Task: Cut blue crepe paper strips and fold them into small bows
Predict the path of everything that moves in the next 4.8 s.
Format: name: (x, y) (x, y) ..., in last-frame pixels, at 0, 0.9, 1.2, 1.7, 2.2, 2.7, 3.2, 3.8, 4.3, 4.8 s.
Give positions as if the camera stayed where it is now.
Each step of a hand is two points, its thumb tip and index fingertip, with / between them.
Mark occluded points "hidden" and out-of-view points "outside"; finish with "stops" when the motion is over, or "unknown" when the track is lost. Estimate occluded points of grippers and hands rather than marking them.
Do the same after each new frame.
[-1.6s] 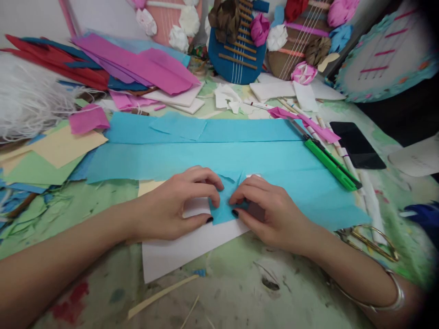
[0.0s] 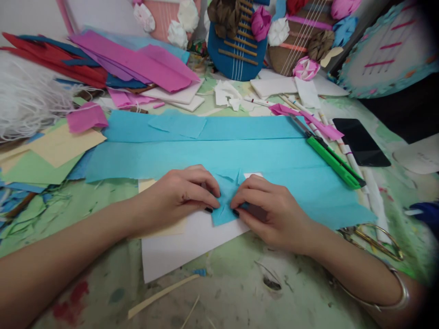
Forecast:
small blue crepe paper piece: (226, 199) (227, 193) (227, 193) (226, 194) (225, 201) (226, 200) (223, 211) (222, 193) stops
left hand: (211, 199)/(219, 212) (212, 201)/(218, 196) (211, 201)/(218, 196) (202, 190)/(215, 195) (209, 202)/(216, 198) (213, 208)/(218, 200) (213, 231)/(215, 243) (213, 209)/(219, 217) (216, 205)/(218, 211) (210, 199)/(216, 201)
right hand: (243, 207)/(234, 213) (227, 230)/(215, 219) (221, 233)/(217, 225) (222, 234)/(216, 226) (244, 209)/(227, 210) (243, 205)/(235, 202) (247, 209)/(228, 206) (242, 209)/(233, 217) (242, 220)/(237, 228) (243, 226)/(237, 232)

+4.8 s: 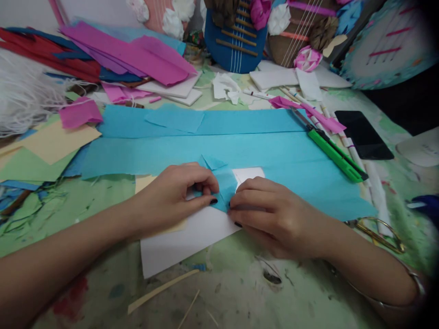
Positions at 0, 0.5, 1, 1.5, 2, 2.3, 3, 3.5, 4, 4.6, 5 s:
left hand: (209, 194)/(215, 196) (209, 194)/(213, 195) (208, 193)/(211, 198) (208, 193)/(218, 206) (209, 195)/(224, 212) (209, 196)/(225, 214) (209, 191)/(216, 189) (213, 199)/(216, 199) (218, 206)/(217, 200) (217, 204)/(217, 199) (206, 200)/(213, 198)

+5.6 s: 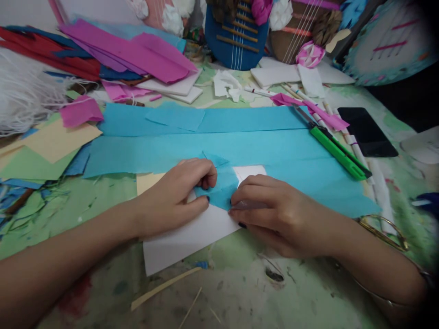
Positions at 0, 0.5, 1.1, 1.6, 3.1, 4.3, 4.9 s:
left hand: (202, 195)/(210, 191) (215, 200)/(216, 193) (213, 198)/(215, 192) (198, 192)/(207, 187) (204, 193)/(208, 188) (202, 200)/(211, 201) (215, 212)/(215, 190)
right hand: (245, 224)/(238, 226) (245, 223)/(237, 227) (245, 223)/(237, 225) (246, 223)/(240, 227) (238, 228)/(234, 224) (259, 176)/(239, 165) (257, 175)/(242, 176)

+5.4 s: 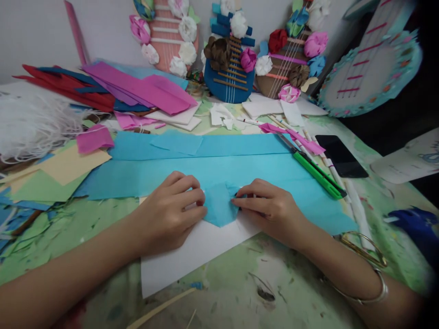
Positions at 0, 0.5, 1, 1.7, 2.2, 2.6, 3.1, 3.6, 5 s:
left hand: (201, 209)/(202, 215) (209, 227)/(208, 223) (203, 213)/(208, 221) (205, 212)/(204, 219) (205, 211)/(203, 219) (205, 211)/(201, 219) (204, 212)/(204, 219) (204, 214)/(201, 221) (205, 215)/(224, 224)
right hand: (242, 204)/(231, 206) (241, 205)/(232, 206) (240, 206)/(235, 210) (239, 208)/(243, 212) (239, 208)/(243, 213) (240, 209)/(241, 213) (242, 208)/(242, 213) (241, 209)/(241, 214) (240, 212)/(227, 224)

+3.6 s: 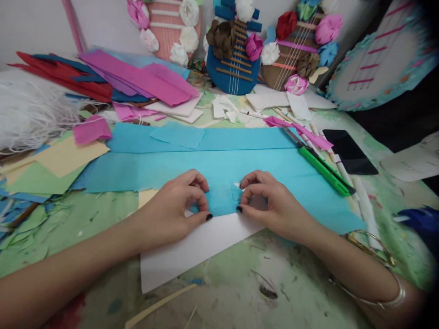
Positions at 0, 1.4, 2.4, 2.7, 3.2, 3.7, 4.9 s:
small blue crepe paper piece: (223, 198) (224, 197) (222, 198) (223, 199) (223, 200) (224, 199) (221, 212)
left hand: (206, 210)/(203, 217) (207, 211)/(227, 220) (208, 235)/(219, 226) (210, 231)/(219, 223) (209, 230)/(214, 229) (209, 228)/(212, 230) (209, 220)/(221, 195)
right hand: (244, 205)/(244, 210) (243, 208)/(230, 220) (241, 223)/(231, 222) (245, 219)/(244, 228) (256, 217)/(256, 226) (260, 216)/(262, 229) (258, 201)/(234, 203)

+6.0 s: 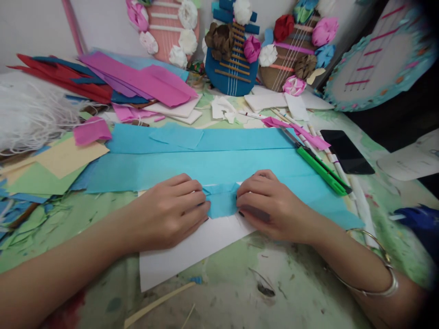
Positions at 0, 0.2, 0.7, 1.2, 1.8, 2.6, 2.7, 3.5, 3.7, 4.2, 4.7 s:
left hand: (207, 216)/(209, 214) (205, 212)/(206, 215) (205, 201)/(209, 207) (204, 207)/(202, 211) (203, 202)/(201, 209) (205, 202)/(204, 208) (205, 203)/(204, 209) (207, 217)/(216, 215) (207, 218)/(215, 214) (207, 222)/(220, 214) (205, 220)/(209, 222)
right hand: (245, 208)/(241, 212) (246, 203)/(241, 210) (240, 204)/(236, 207) (240, 203)/(235, 205) (242, 200)/(243, 205) (243, 201)/(243, 205) (242, 201)/(243, 205) (242, 214)/(232, 214) (243, 213)/(233, 213) (241, 215)/(232, 214) (246, 214)/(241, 217)

